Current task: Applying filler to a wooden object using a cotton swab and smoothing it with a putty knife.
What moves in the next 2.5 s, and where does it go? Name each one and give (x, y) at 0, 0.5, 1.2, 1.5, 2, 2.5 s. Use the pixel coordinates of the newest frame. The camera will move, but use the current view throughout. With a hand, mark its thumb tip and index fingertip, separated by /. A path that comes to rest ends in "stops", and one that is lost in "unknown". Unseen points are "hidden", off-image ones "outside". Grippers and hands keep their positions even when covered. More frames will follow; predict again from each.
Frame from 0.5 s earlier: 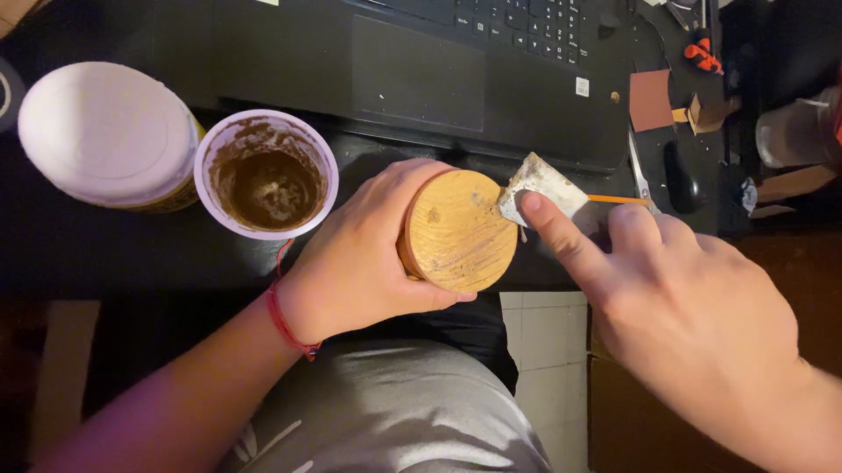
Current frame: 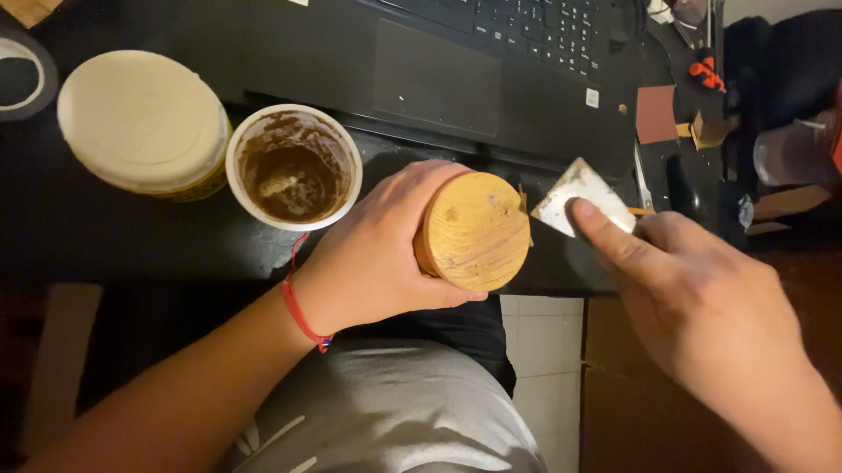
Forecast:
metal putty knife: (589, 204) (560, 202) (567, 195) (554, 202) (567, 205) (595, 245)
right hand: (632, 272)/(587, 207) (611, 271)/(553, 207) (598, 254)/(563, 194) (586, 262)/(549, 204) (610, 263)/(569, 208) (623, 267)/(607, 226)

